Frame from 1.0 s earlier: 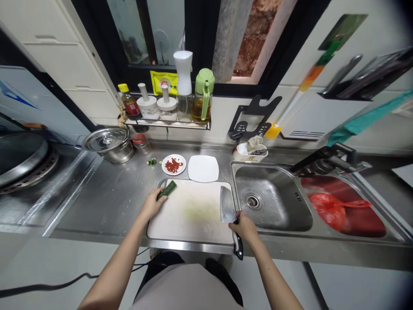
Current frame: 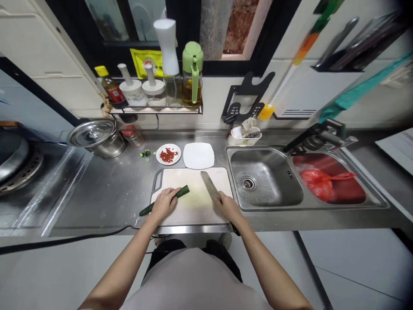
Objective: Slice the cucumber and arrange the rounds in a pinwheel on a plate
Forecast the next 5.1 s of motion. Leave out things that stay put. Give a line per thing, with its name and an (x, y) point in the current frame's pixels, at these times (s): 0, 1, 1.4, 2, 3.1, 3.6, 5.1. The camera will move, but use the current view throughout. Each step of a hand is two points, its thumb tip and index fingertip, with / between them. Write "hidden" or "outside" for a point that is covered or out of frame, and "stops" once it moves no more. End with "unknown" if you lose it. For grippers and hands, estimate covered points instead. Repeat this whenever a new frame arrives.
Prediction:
black-handled cleaver: (215, 195) (195, 196) (194, 196) (192, 196) (191, 192) stops
right hand: (217, 199)/(217, 198) (200, 203)/(199, 199) (200, 204)/(198, 200) (199, 206)/(196, 201) (196, 200)/(193, 199) (196, 197)/(192, 196) (194, 196)/(191, 195)

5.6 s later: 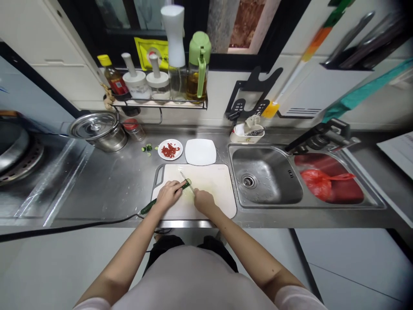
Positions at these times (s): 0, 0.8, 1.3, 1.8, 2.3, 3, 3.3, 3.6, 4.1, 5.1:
black-handled cleaver: (192, 189) (201, 194) (214, 192) (213, 192) (213, 191) (212, 191) (212, 192) (210, 191) (200, 191) (194, 189)
round cucumber slice: (189, 182) (189, 182) (189, 182) (179, 175) (170, 169) stops
left hand: (181, 189)/(186, 182) (183, 190)/(184, 179) (190, 180)/(188, 178) (191, 180)/(192, 178) (167, 168)/(169, 166) (165, 167)/(168, 166) (167, 167)/(168, 166) (182, 185)/(184, 182) (184, 186)/(187, 182) (184, 187)/(187, 185)
right hand: (198, 196)/(196, 195) (206, 200)/(205, 200) (217, 197)/(218, 197) (217, 197)/(218, 196) (216, 197)/(216, 195) (216, 198)/(216, 195) (216, 197)/(215, 196) (215, 198)/(214, 196) (205, 196)/(205, 197) (200, 196)/(200, 196)

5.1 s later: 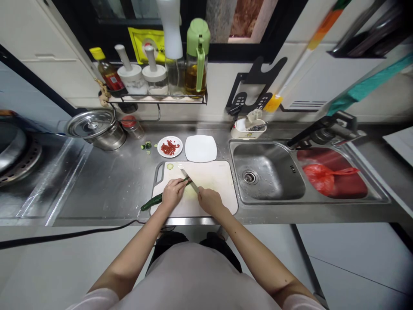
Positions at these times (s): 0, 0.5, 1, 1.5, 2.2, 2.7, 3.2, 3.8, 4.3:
black-handled cleaver: (195, 187) (195, 187) (195, 187) (194, 187) (191, 184) (192, 184) (191, 183) (196, 186) (206, 189)
round cucumber slice: hidden hidden hidden hidden hidden hidden hidden (191, 179) (201, 180)
left hand: (185, 185)/(188, 182) (185, 185)/(188, 182) (185, 185)/(188, 181) (185, 185)/(188, 182) (185, 184)/(188, 181) (185, 184)/(188, 181) (185, 184)/(188, 181) (184, 184)/(188, 181) (180, 182)/(181, 177)
right hand: (201, 193)/(200, 194) (201, 193)/(200, 193) (200, 192)/(199, 192) (199, 192)/(198, 192) (196, 189)/(194, 188) (196, 189)/(195, 189) (195, 188)/(193, 187) (202, 191)/(201, 191) (213, 195)/(212, 192)

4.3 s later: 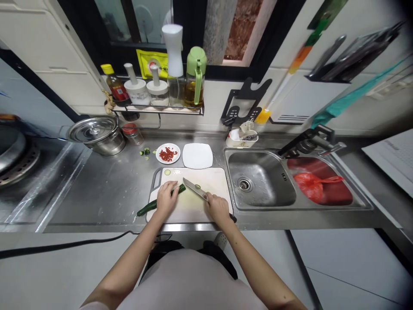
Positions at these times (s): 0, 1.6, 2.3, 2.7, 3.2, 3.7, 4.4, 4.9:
black-handled cleaver: (202, 195) (212, 195) (212, 194) (211, 194) (211, 194) (211, 194) (193, 194) (192, 194)
round cucumber slice: (197, 186) (185, 178) (176, 174) (172, 172) stops
left hand: (177, 187)/(178, 182) (181, 178)/(182, 177) (167, 172)/(167, 172) (168, 171)/(168, 171) (166, 170)/(167, 170) (179, 189)/(181, 186) (178, 193)/(185, 188) (178, 193)/(185, 188)
right hand: (208, 200)/(208, 197) (216, 201)/(216, 202) (215, 201)/(215, 201) (215, 201)/(215, 201) (215, 200)/(215, 201) (215, 200)/(215, 200) (198, 200)/(197, 201) (198, 202)/(197, 201)

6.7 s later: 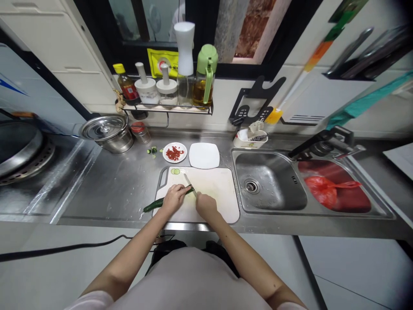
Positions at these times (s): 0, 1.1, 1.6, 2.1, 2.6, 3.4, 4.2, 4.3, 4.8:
black-handled cleaver: (195, 192) (194, 192) (196, 194) (193, 190) (197, 195) (200, 191) (206, 195) (206, 195) (212, 197)
round cucumber slice: hidden hidden hidden hidden (193, 187) (196, 186) (200, 184) (200, 184) (183, 179)
left hand: (185, 192)/(191, 188) (185, 191)/(191, 187) (185, 191)/(191, 187) (185, 191)/(191, 187) (184, 191)/(190, 186) (183, 183)/(185, 178) (200, 184)/(199, 183) (199, 183)/(200, 181) (184, 180)/(184, 179)
right hand: (200, 198)/(198, 198) (200, 200)/(196, 198) (202, 202)/(199, 200) (200, 198)/(197, 196) (203, 202)/(201, 201) (206, 197)/(204, 195) (209, 201)/(209, 195) (210, 202)/(210, 197) (216, 203)/(216, 203)

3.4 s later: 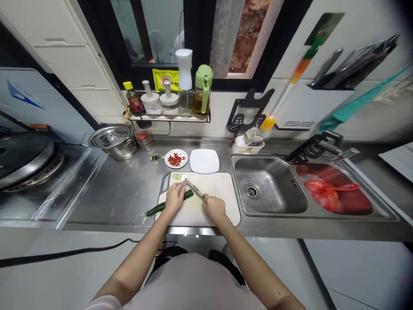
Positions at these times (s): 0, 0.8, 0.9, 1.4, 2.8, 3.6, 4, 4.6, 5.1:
black-handled cleaver: (201, 195) (207, 198) (207, 199) (213, 201) (210, 198) (211, 198) (212, 197) (210, 197) (201, 198)
round cucumber slice: (197, 189) (200, 187) (201, 188) (184, 184) (181, 178) stops
left hand: (184, 187)/(186, 182) (201, 187)/(200, 187) (200, 187)/(200, 185) (185, 184)/(185, 184) (180, 179)/(178, 177) (178, 174)/(178, 176) (179, 176)/(178, 177) (187, 194)/(189, 191) (187, 196)/(192, 192)
right hand: (207, 201)/(205, 199) (210, 205)/(210, 199) (211, 205)/(211, 201) (217, 206)/(217, 206) (215, 203)/(216, 207) (215, 203)/(216, 207) (215, 203)/(216, 205) (213, 201)/(213, 203) (204, 202)/(204, 204)

